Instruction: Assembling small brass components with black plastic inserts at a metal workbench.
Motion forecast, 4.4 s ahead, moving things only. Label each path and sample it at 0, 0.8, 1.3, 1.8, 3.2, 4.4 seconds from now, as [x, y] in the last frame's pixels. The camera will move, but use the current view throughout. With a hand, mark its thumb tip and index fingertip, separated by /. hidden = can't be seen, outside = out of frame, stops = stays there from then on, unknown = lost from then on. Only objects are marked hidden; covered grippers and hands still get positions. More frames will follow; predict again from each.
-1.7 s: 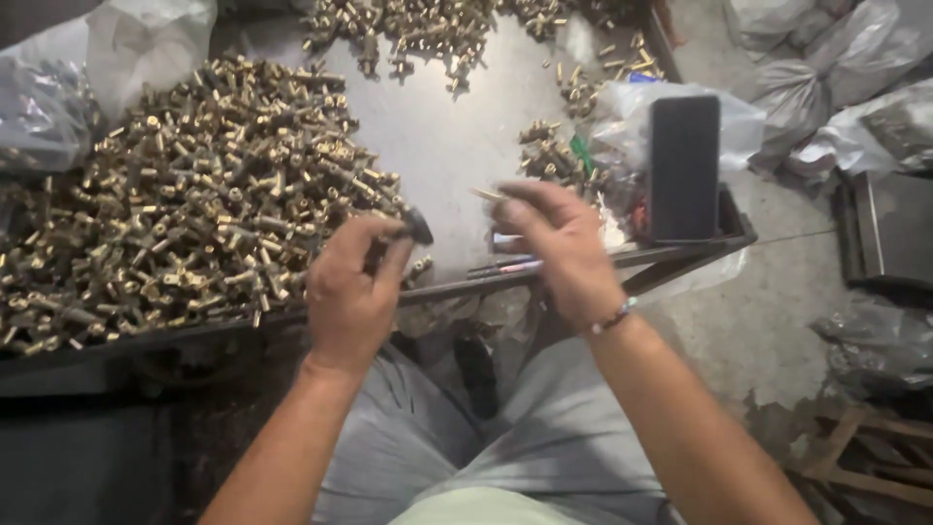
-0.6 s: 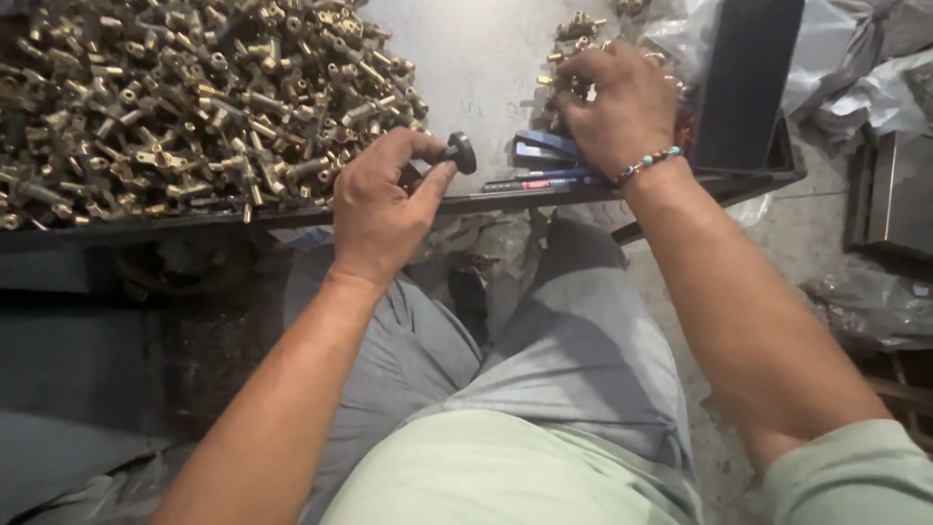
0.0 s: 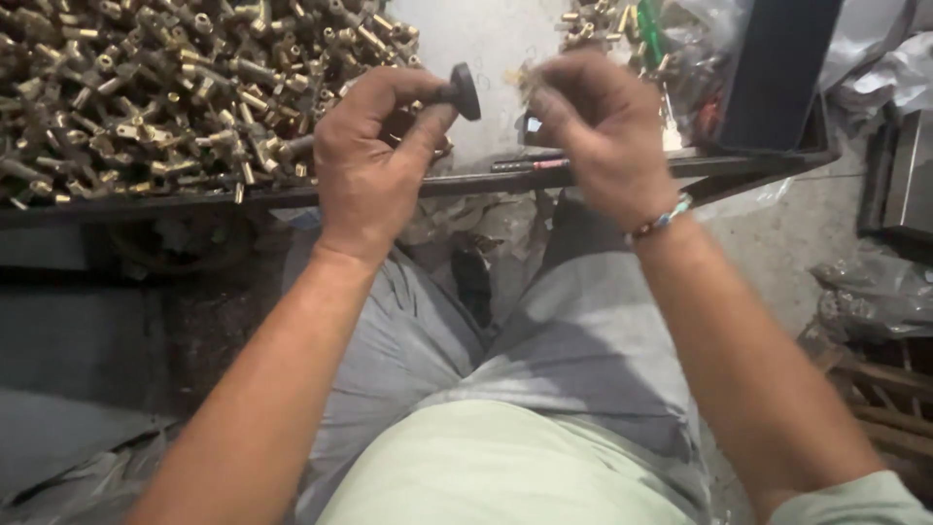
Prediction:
black plastic knob: [462, 92] [506, 122] [439, 98] [491, 128] [421, 106] [342, 84]
small brass valve: [528, 82] [532, 127] hidden hidden hidden hidden
left hand: [451, 113]/[442, 97] [483, 136]/[478, 116] [428, 121]/[415, 102] [478, 144]/[468, 126] [404, 114]/[397, 93] [324, 101]/[307, 79]
right hand: [543, 92]/[546, 74] [537, 112]/[535, 116] [519, 56]/outside [545, 89]/[552, 72] [465, 110]/[457, 74] [543, 82]/[547, 42]

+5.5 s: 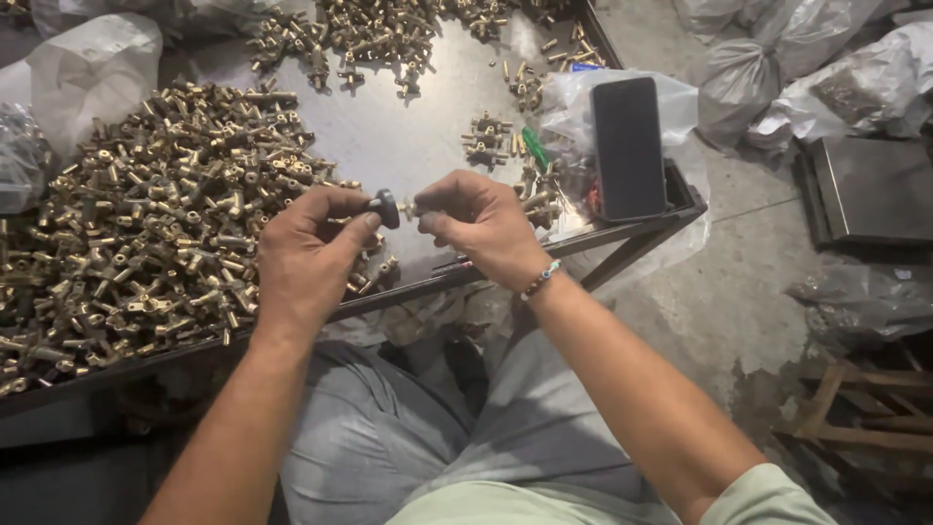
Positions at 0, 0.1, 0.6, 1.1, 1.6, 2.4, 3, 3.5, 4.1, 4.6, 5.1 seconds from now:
black plastic knob: [385, 209] [393, 212] [400, 237] [277, 234] [366, 237] [403, 245] [386, 242] [314, 252] [330, 249] [377, 239] [385, 251]
small brass valve: [413, 209] [415, 213] [421, 241] hidden hidden hidden hidden hidden hidden hidden hidden
small brass valve: hidden hidden hidden hidden [472, 148] [426, 248] [421, 239] [397, 194] hidden hidden hidden
small brass valve: hidden hidden hidden hidden hidden [474, 140] [474, 140] [474, 140] [473, 142] [423, 234] [423, 248]
left hand: [372, 217]/[369, 204] [377, 219]/[375, 208] [376, 244]/[375, 222] [270, 249]/[256, 237] [355, 253]/[343, 236] [383, 258]/[383, 242] [377, 262]/[370, 246] [304, 269]/[295, 260] [322, 266]/[311, 256] [363, 253]/[356, 234] [370, 269]/[365, 243]
right hand: [425, 220]/[423, 200] [424, 222]/[421, 206] [427, 234]/[416, 223] [467, 152]/[464, 117] [468, 168]/[479, 157] [439, 255]/[429, 237] [452, 220]/[416, 215] [410, 187]/[377, 176] [484, 147]/[487, 138] [439, 245]/[429, 230] [440, 261]/[428, 243]

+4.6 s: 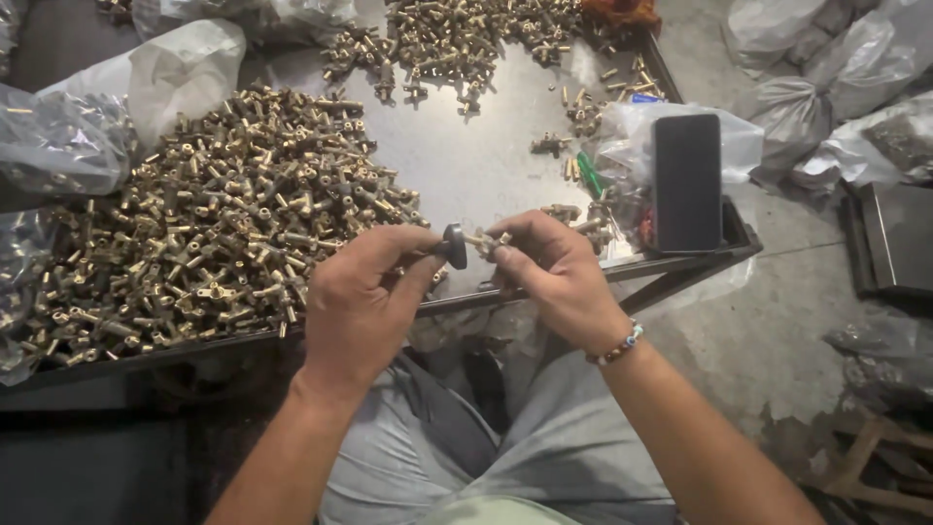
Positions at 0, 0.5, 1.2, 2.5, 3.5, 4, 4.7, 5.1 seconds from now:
black plastic knob: [453, 246] [461, 258] [468, 278] [484, 296] [474, 288] [410, 255] [408, 261] [439, 252]
small brass valve: [488, 244] [490, 257] [495, 280] [504, 292] [501, 283] [484, 239] hidden hidden
small brass valve: [550, 144] [550, 144] [550, 144] [550, 144] [550, 144] [550, 144] [527, 124] [476, 252]
left hand: [439, 258]/[435, 240] [444, 274]/[444, 249] [448, 285]/[448, 265] [462, 309]/[464, 285] [454, 302]/[454, 284] [399, 277]/[395, 256] [393, 275]/[387, 258] [424, 267]/[422, 249]
right hand: [502, 255]/[493, 241] [505, 272]/[494, 253] [510, 277]/[496, 268] [519, 288]/[505, 282] [501, 296]/[492, 293] [492, 231]/[484, 254] [522, 134]/[530, 132] [499, 247]/[495, 238]

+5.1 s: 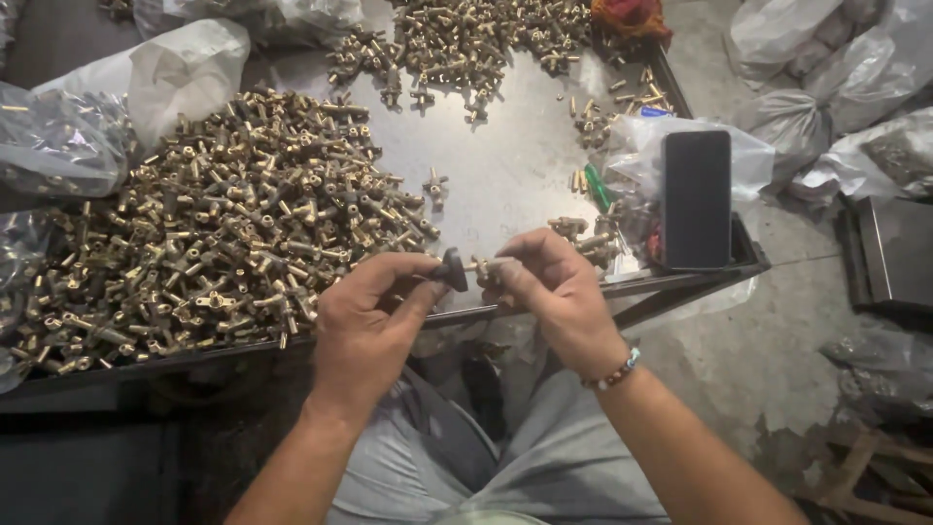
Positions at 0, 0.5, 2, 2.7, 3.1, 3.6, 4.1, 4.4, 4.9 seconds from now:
black plastic knob: [452, 270] [462, 308] [449, 303] [474, 262] [483, 278] [467, 300] [491, 308] [483, 319] [497, 329]
small brass valve: [488, 270] [487, 304] hidden hidden hidden hidden hidden hidden hidden
small brass valve: hidden hidden [547, 231] [511, 259] [508, 275] [493, 301] [510, 307] [503, 319] [515, 324]
left hand: [436, 285]/[435, 266] [446, 315]/[448, 301] [433, 315]/[425, 295] [459, 276]/[456, 259] [464, 292]/[463, 270] [449, 298]/[453, 289] [470, 328]/[476, 300] [462, 329]/[467, 308] [478, 342]/[479, 319]
right hand: [511, 265]/[506, 255] [502, 311]/[502, 299] [561, 236]/[565, 222] [524, 273]/[520, 255] [518, 295]/[512, 272] [511, 309]/[503, 284] [526, 312]/[512, 301] [515, 333]/[508, 308] [523, 312]/[517, 319]

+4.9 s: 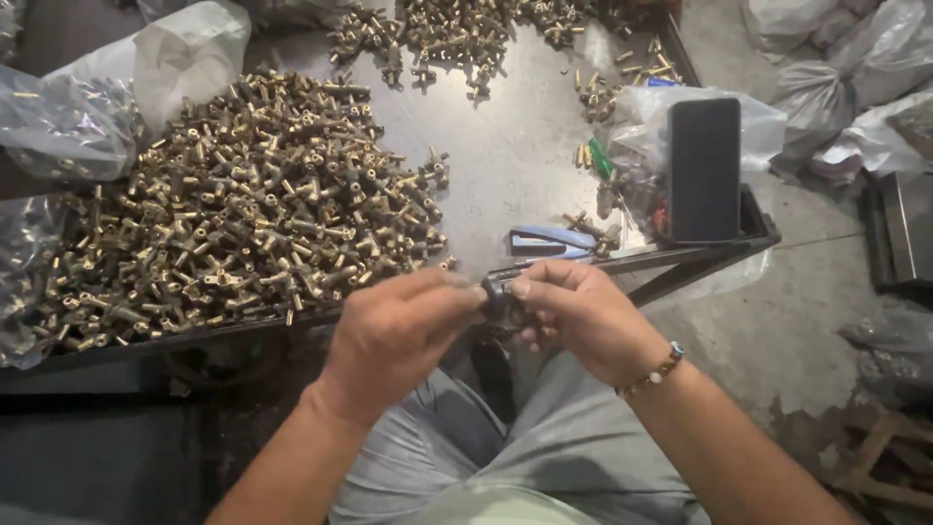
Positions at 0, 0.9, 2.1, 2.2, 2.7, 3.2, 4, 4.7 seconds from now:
black plastic knob: [494, 299] [436, 293] [485, 269] [489, 273] [500, 293] [408, 276] [475, 266] [499, 287]
small brass valve: hidden [586, 216] [512, 267] [513, 272] [525, 291] hidden hidden hidden
small brass valve: hidden hidden hidden hidden hidden hidden [565, 228] [520, 289]
left hand: [476, 312]/[477, 289] [423, 306]/[417, 286] [468, 284]/[468, 259] [469, 286]/[470, 262] [481, 308]/[482, 286] [392, 295]/[385, 272] [457, 286]/[456, 262] [476, 299]/[482, 275]
right hand: [523, 285]/[518, 292] [575, 219]/[590, 213] [531, 275]/[515, 263] [526, 282]/[511, 267] [530, 280]/[518, 295] [479, 221]/[476, 175] [573, 240]/[577, 227] [530, 300]/[520, 283]

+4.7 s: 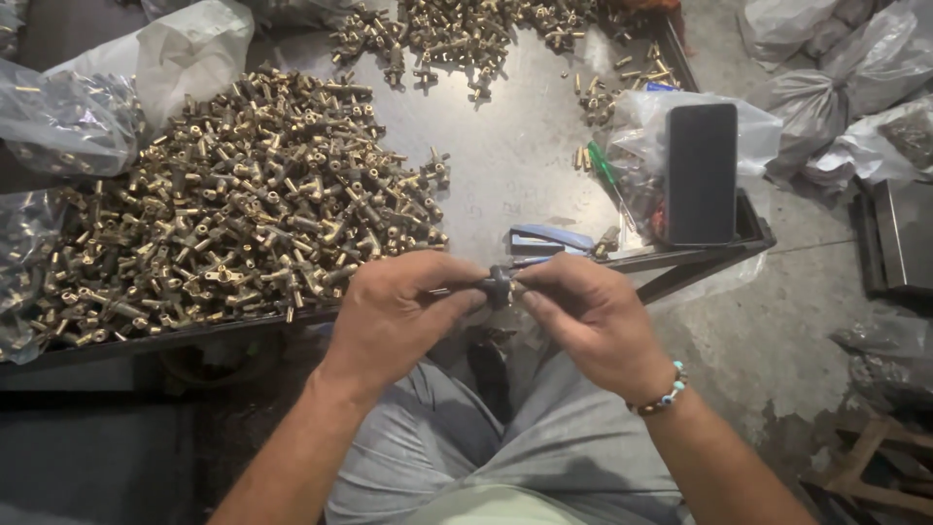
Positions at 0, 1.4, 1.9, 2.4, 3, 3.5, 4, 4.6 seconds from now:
black plastic knob: [497, 286] [426, 298] [486, 268] [501, 288] [496, 297] [380, 272] [342, 213] [310, 204]
small brass valve: [605, 242] [595, 237] [541, 243] [522, 287] [527, 297] hidden hidden hidden
blue stapler: [550, 241] [550, 241] [535, 235] [519, 238] stops
left hand: [475, 298]/[480, 274] [412, 315]/[407, 295] [467, 283]/[465, 260] [481, 297]/[483, 274] [477, 309]/[476, 287] [367, 293]/[356, 271] [333, 231]/[317, 217] [309, 220]/[292, 208]
right hand: [527, 300]/[517, 283] [618, 238]/[594, 220] [557, 257]/[557, 239] [533, 299]/[528, 277] [534, 285]/[520, 286] [391, 202]/[389, 146] [369, 274]/[378, 148] [366, 262]/[389, 133]

